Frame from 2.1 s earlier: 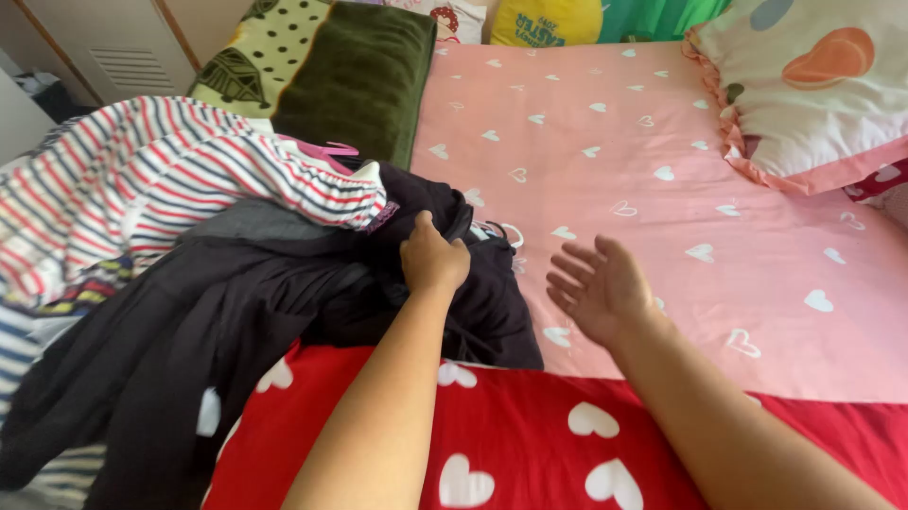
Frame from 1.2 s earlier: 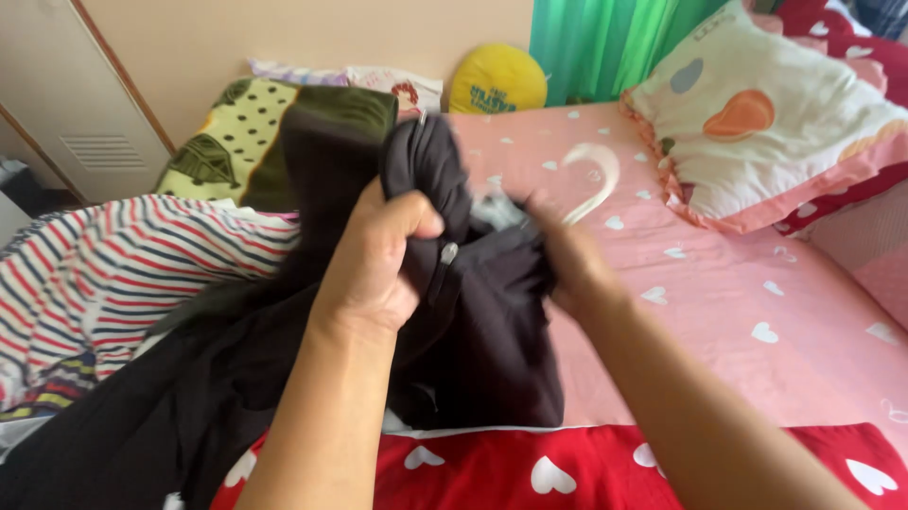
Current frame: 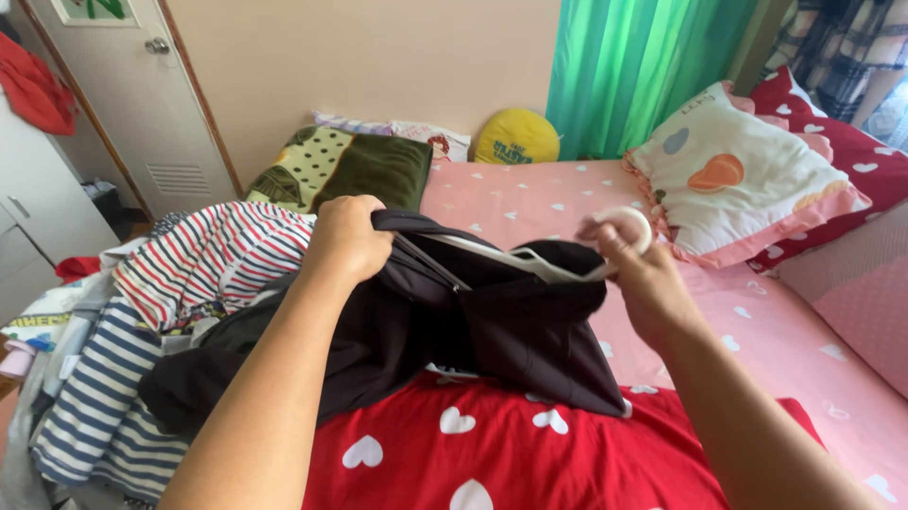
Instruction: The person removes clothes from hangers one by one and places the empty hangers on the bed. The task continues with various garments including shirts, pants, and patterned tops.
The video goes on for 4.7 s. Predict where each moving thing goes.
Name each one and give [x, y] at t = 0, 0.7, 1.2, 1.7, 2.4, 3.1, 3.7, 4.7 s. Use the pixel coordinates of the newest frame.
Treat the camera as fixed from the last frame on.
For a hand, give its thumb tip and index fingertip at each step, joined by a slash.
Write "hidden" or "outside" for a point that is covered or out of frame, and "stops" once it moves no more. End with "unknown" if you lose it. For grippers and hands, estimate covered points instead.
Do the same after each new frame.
black pants: [397, 319] [396, 305] [409, 316] [364, 351] [422, 364] [369, 327] [364, 363] [494, 391]
white plastic hanger: [518, 262] [478, 258] [481, 241] [498, 293] [487, 318] [487, 294] [712, 207] [715, 330]
left hand: [386, 232]/[386, 216] [355, 209]/[364, 211] [406, 220]/[392, 208] [471, 333]/[478, 326] [445, 311]/[444, 309] [329, 238]/[330, 237] [494, 340]/[483, 330] [556, 323]/[547, 318]
right hand: [596, 225]/[586, 222] [484, 265]/[502, 272] [491, 266]/[494, 259] [488, 346]/[472, 349] [495, 382]/[493, 369] [542, 323]/[539, 327] [749, 215]/[719, 211] [719, 329]/[732, 345]

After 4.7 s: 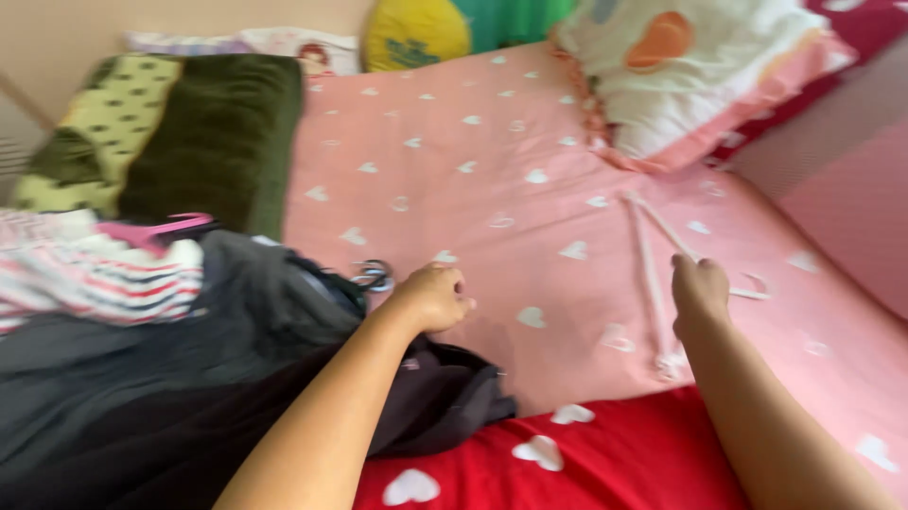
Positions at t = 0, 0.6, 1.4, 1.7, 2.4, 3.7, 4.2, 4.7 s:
black pants: [404, 404] [261, 449] [91, 489] stops
dark gray pants: [184, 347] [184, 347] [207, 369] [196, 332] [187, 344] [193, 351] [124, 396] [134, 402]
thin black plastic hanger: [369, 276] [369, 276] [305, 213] [294, 173] [267, 236] [370, 223] [578, 149] [546, 188]
left hand: [471, 299]/[462, 289] [243, 313]/[244, 254] [313, 287]/[327, 276] [311, 255]/[329, 240] [19, 139]/[68, 131] [211, 290]/[220, 299] [345, 459]/[334, 421] [379, 423]/[374, 453]
right hand: [670, 253]/[686, 268] [353, 385]/[365, 378] [431, 308]/[442, 310] [302, 199]/[312, 175] [297, 272]/[340, 321] [465, 231]/[448, 270] [649, 144]/[619, 163] [611, 169]/[595, 176]

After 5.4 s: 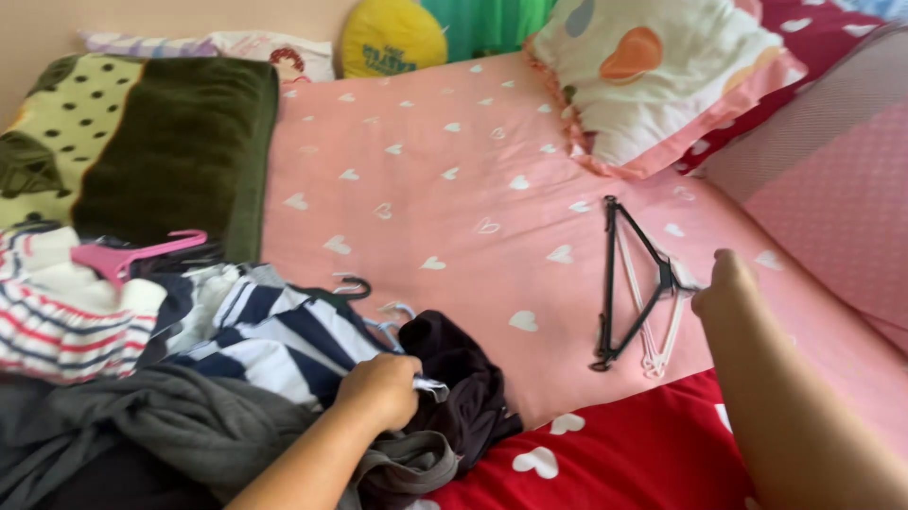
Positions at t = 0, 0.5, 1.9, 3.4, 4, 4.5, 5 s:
navy and white striped garment: [291, 347] [276, 342] [239, 364] [337, 507] [405, 438] [402, 449] [367, 489]
light blue plastic hanger: [390, 323] hidden [303, 308] [593, 233] [628, 287] stops
light gray shorts: [213, 297] [213, 297] [213, 297] [213, 297] [213, 297] [275, 342] [241, 351]
wide black plastic hanger: [338, 293] [338, 293] [338, 293] [338, 293] [338, 293] [309, 263] [314, 208]
left hand: [403, 390]/[413, 385] [414, 374]/[405, 363] [113, 242]/[114, 237] [399, 485]/[420, 465] [428, 417]/[401, 420] [423, 413]/[395, 431] [293, 330]/[288, 326]
right hand: [703, 267]/[712, 271] [392, 338]/[399, 336] [365, 336]/[365, 335] [596, 213]/[609, 222] [438, 277]/[433, 274] [348, 294]/[364, 298] [367, 246]/[378, 272]

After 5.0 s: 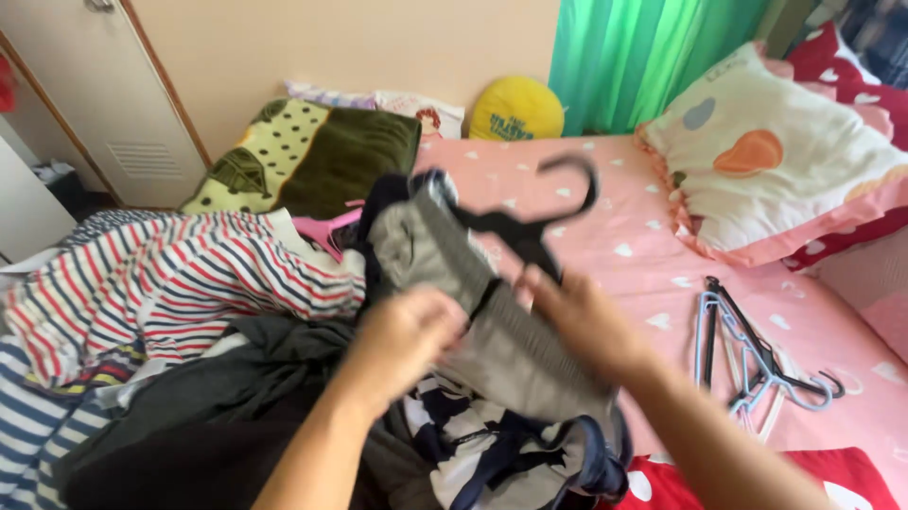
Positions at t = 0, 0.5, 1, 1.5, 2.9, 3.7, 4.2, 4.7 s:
light gray shorts: [490, 319] [410, 339] [422, 349] [547, 412] [522, 422] [488, 380] [488, 380] [561, 365]
wide black plastic hanger: [514, 238] [445, 320] [492, 280] [693, 247] [745, 345] stops
small black garment: hidden hidden hidden [397, 321] [397, 321] [466, 302] [439, 310] [443, 324]
white wire hanger: hidden hidden hidden [448, 325] [448, 325] [512, 287] [472, 305] [858, 217]
left hand: [464, 326]/[456, 323] [349, 236]/[363, 220] [310, 257]/[322, 243] [506, 407]/[481, 406] [502, 404]/[500, 411] [440, 266]/[395, 229] [384, 253]/[394, 250] [531, 375]/[520, 360]
right hand: [526, 275]/[526, 298] [466, 369]/[477, 361] [598, 375]/[567, 389] [738, 285]/[695, 273] [483, 336]/[484, 342] [531, 320]/[555, 353] [497, 325]/[497, 341] outside/[875, 274]

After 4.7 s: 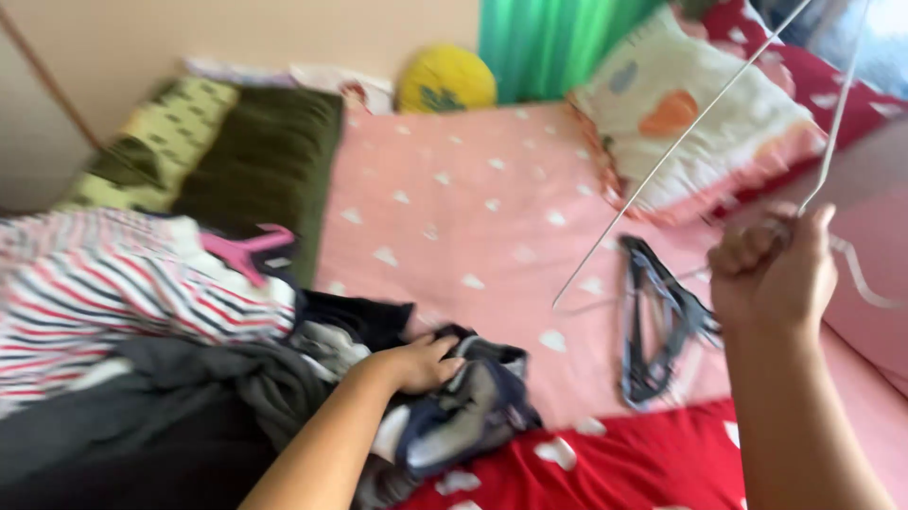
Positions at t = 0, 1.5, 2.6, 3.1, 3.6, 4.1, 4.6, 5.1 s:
light gray shorts: [475, 357] [404, 338] stops
white wire hanger: [752, 177] [623, 312] hidden hidden hidden hidden hidden hidden
red, navy and white striped shirt: [113, 297] [25, 319] [114, 349] [60, 378] [232, 363] [273, 429] stops
pink plastic hanger: [238, 252] [209, 249] [126, 389] [567, 234] [666, 303] [674, 325] [615, 326] [615, 326]
multicolored striped shirt: outside outside outside outside outside outside outside [63, 317]
thin black plastic hanger: hidden hidden hidden hidden [283, 266] [283, 266] [283, 266] [276, 225]
left hand: [461, 359]/[452, 343] [266, 345]/[270, 324] [88, 319]/[54, 294] outside [446, 416]/[426, 384] [358, 291]/[349, 284] [307, 307]/[279, 294] [283, 303]/[281, 309]
right hand: [819, 207]/[770, 231] [250, 297]/[268, 290] [314, 310]/[346, 326] [613, 195]/[596, 209] [685, 288]/[678, 294] [676, 357]/[686, 357] [402, 263]/[410, 247] [295, 262]/[298, 256]

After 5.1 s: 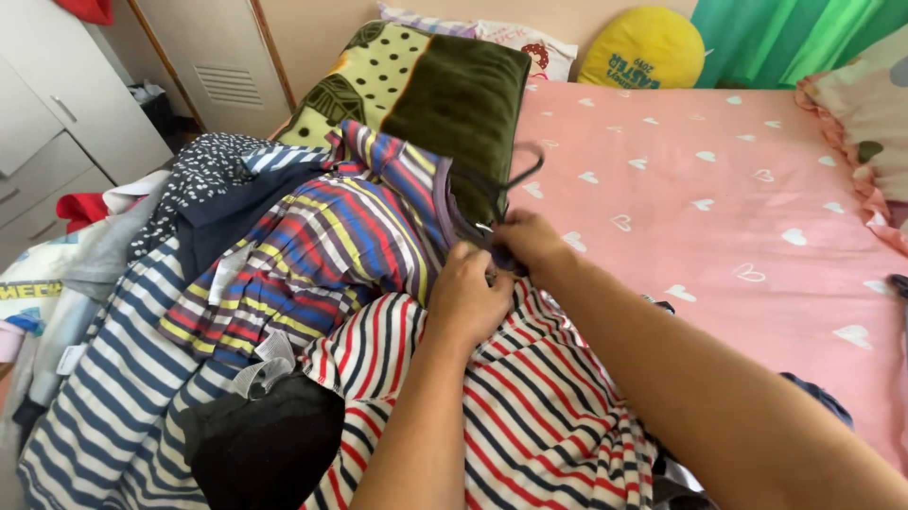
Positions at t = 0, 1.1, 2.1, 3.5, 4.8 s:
multicolored striped shirt: [326, 248] [204, 340] outside [471, 446] [426, 334]
thin black plastic hanger: [482, 191] [403, 288] outside [752, 384] outside
left hand: [504, 279]/[492, 284] [107, 232]/[110, 224] [565, 196]/[526, 111] [564, 383]/[567, 368] [615, 309]/[593, 265]
right hand: [487, 233]/[488, 228] [432, 301]/[440, 313] outside [702, 257]/[685, 279] outside

